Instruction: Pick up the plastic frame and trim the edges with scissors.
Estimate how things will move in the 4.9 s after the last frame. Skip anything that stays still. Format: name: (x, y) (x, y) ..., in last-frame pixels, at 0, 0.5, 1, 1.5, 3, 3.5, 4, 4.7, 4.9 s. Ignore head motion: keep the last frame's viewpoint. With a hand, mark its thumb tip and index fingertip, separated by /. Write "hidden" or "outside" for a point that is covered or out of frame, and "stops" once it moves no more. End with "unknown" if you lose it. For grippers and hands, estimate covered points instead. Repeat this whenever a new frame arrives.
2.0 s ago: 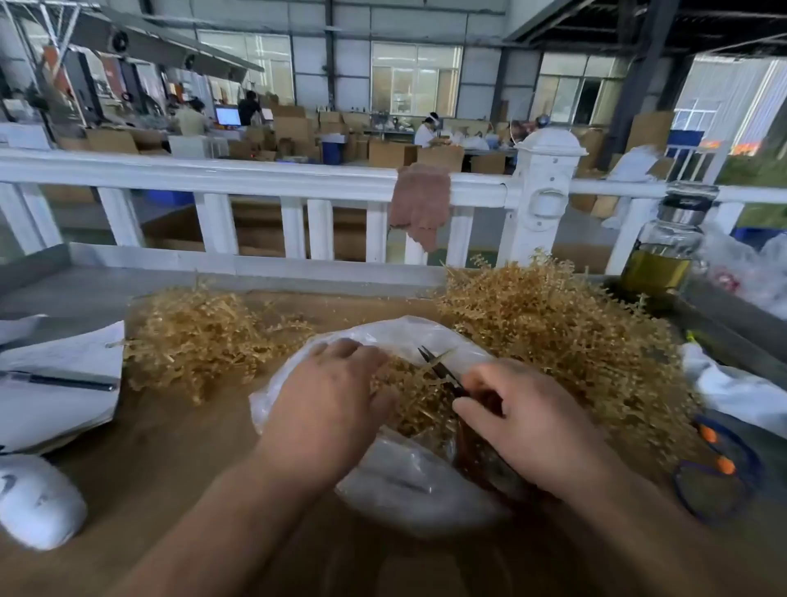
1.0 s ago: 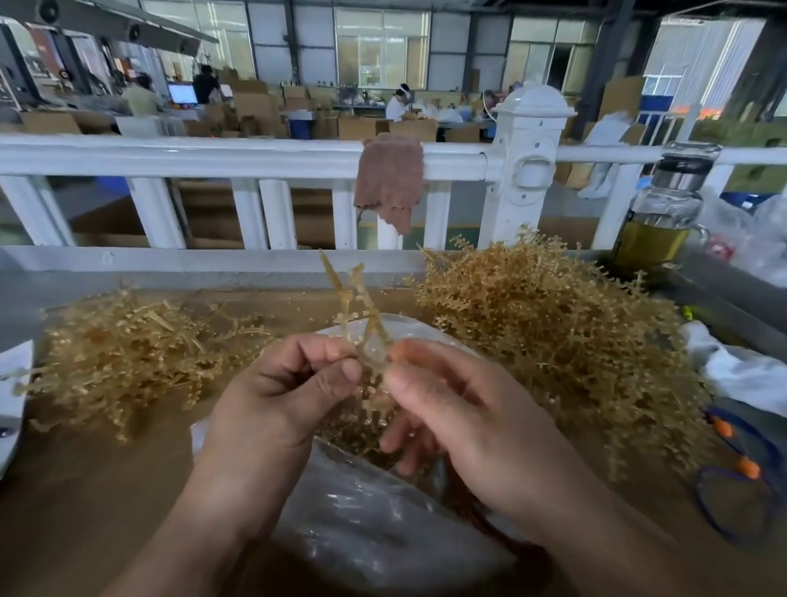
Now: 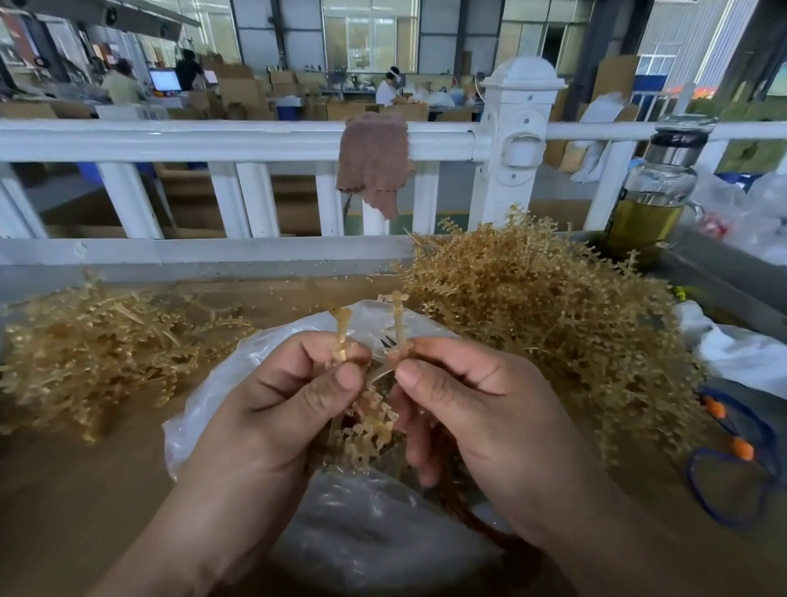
golden plastic branched frame: (370, 388) (381, 393) (386, 392) (384, 384) (312, 334) (303, 341) (300, 332) (315, 347) (316, 348)
scissors with red-brown handles: (450, 462) (453, 466) (448, 466) (449, 461) (517, 373) (476, 412) (476, 439) stops
left hand: (367, 371)/(372, 368) (360, 386)/(367, 378) (374, 412)/(384, 392) (388, 404)/(366, 379) (316, 358)/(310, 365) (318, 353)/(319, 348) (334, 359)/(314, 357) (360, 403)/(349, 377) (357, 399)/(347, 375)
right hand: (398, 367)/(379, 370) (406, 375)/(392, 383) (408, 370)/(392, 368) (421, 361)/(410, 363) (482, 416)/(480, 346) (428, 466)/(422, 366) (425, 542)/(402, 421) (459, 537)/(421, 409) (458, 528)/(424, 404)

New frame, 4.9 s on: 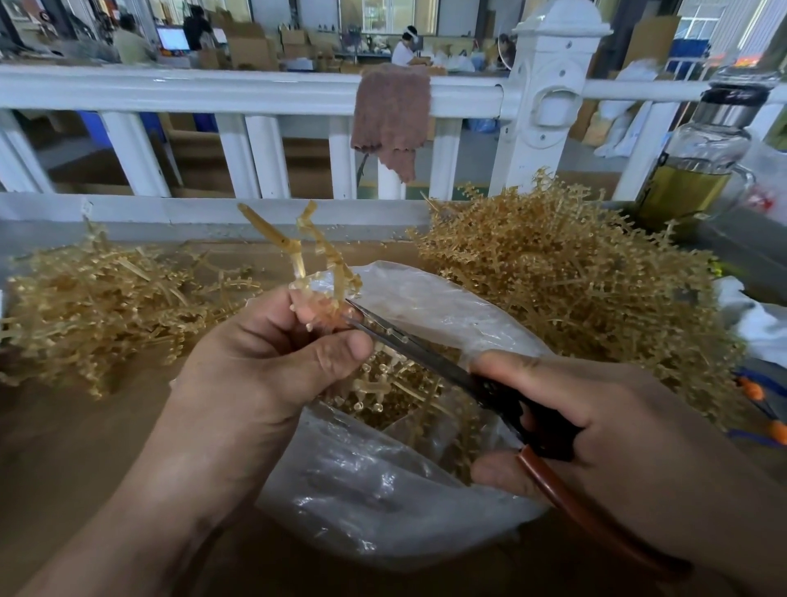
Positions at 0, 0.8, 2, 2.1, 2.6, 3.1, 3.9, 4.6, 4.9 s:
left hand: (373, 355)/(361, 332) (361, 354)/(356, 323) (380, 353)/(355, 333) (376, 356)/(357, 336) (369, 345)/(354, 328) (356, 337)/(358, 332) (363, 325)/(356, 328) (348, 326)/(346, 336) (348, 332)/(342, 343)
right hand: (486, 498)/(448, 363) (478, 476)/(452, 360) (481, 459)/(461, 365) (480, 462)/(458, 363) (486, 460)/(458, 358) (487, 455)/(461, 369) (484, 439)/(463, 374) (486, 442)/(461, 377) (480, 454)/(457, 364)

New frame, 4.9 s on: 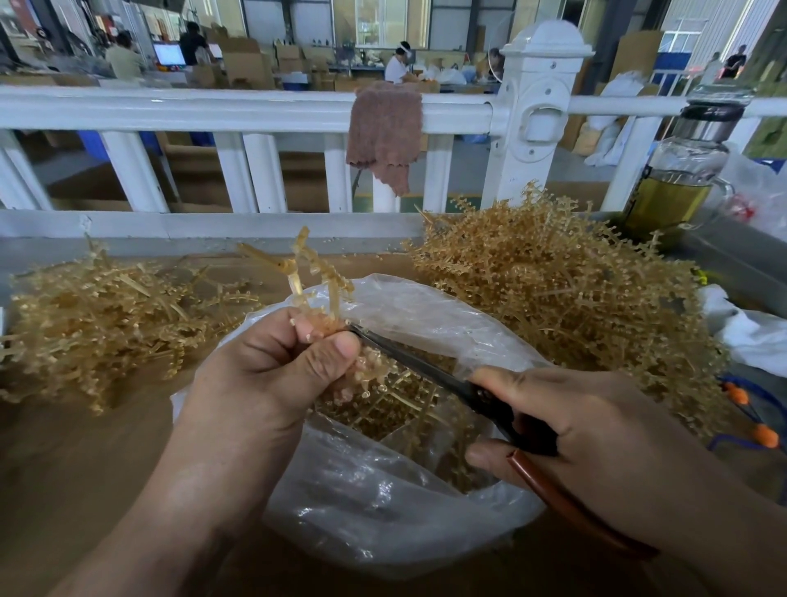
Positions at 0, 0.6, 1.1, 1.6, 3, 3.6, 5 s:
golden plastic branched frame: (327, 315) (330, 307) (335, 310) (337, 310) (359, 337) (341, 323) (345, 328)
scissors with red-brown handles: (497, 411) (500, 407) (497, 412) (493, 411) (493, 407) (493, 387) (489, 413)
left hand: (345, 347)/(339, 357) (356, 340)/(338, 327) (356, 350)/(329, 345) (358, 345)/(341, 346) (354, 351)/(337, 349) (331, 330)/(326, 341) (356, 330)/(348, 347)
right hand: (472, 462)/(450, 376) (480, 462)/(454, 381) (474, 466)/(454, 372) (471, 457)/(458, 386) (470, 470)/(442, 381) (463, 441)/(449, 355) (457, 458)/(442, 374)

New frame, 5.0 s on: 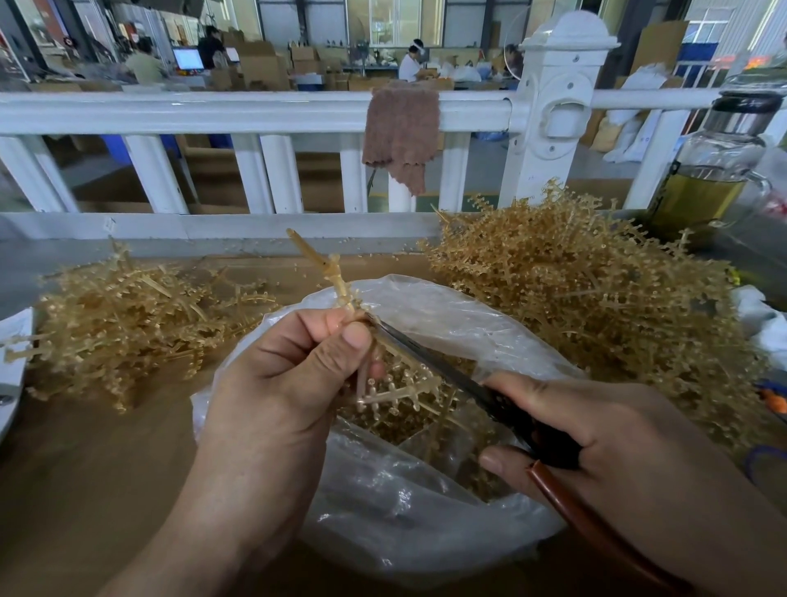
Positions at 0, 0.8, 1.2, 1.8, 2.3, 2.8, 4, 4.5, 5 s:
golden plastic branched frame: (366, 332) (372, 335) (370, 331) (374, 334) (373, 336) (375, 344) (383, 350) stops
left hand: (378, 334)/(370, 352) (360, 331)/(369, 355) (350, 327)/(365, 343) (358, 333)/(368, 346) (357, 333)/(368, 348) (347, 321)/(363, 347) (364, 329)/(377, 348) stops
right hand: (484, 470)/(465, 380) (481, 448)/(475, 387) (480, 459)/(470, 367) (483, 456)/(468, 393) (482, 452)/(462, 394) (474, 472)/(459, 393) (471, 477)/(466, 372) (473, 467)/(466, 368) (477, 478)/(466, 362)

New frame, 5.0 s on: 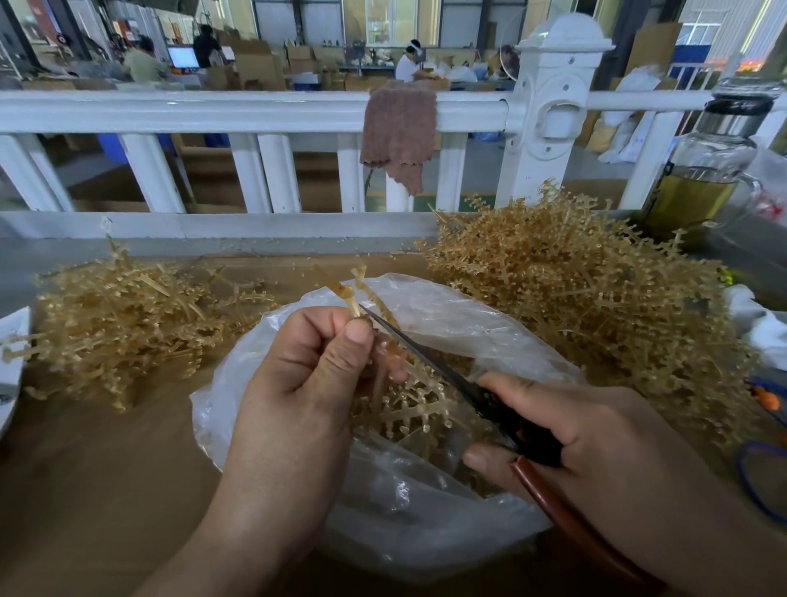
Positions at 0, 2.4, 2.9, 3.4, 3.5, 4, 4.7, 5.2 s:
golden plastic branched frame: (379, 347) (334, 284) (313, 295) (332, 290) (334, 289) (327, 287) (324, 283) (334, 281)
scissors with red-brown handles: (500, 414) hidden hidden (489, 416) (486, 414) (483, 412) (488, 411) (492, 410)
left hand: (359, 328)/(374, 351) (324, 305)/(315, 318) (297, 303)/(308, 312) (319, 311)/(326, 325) (324, 311)/(327, 323) (321, 309)/(321, 327) (313, 307)/(315, 319) (326, 308)/(325, 320)

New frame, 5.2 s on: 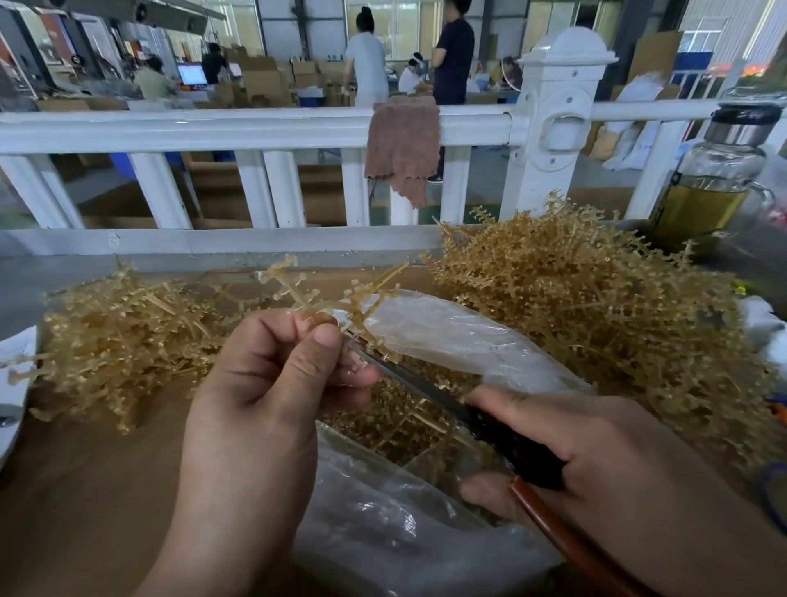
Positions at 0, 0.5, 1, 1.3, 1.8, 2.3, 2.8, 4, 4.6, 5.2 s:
right hand: (468, 516)/(447, 384) (469, 509)/(449, 400) (469, 501)/(456, 408) (473, 502)/(449, 394) (472, 518)/(449, 394) (467, 509)/(449, 406) (468, 507)/(452, 407) (463, 504)/(448, 400) (468, 495)/(454, 395) (460, 503)/(451, 375)

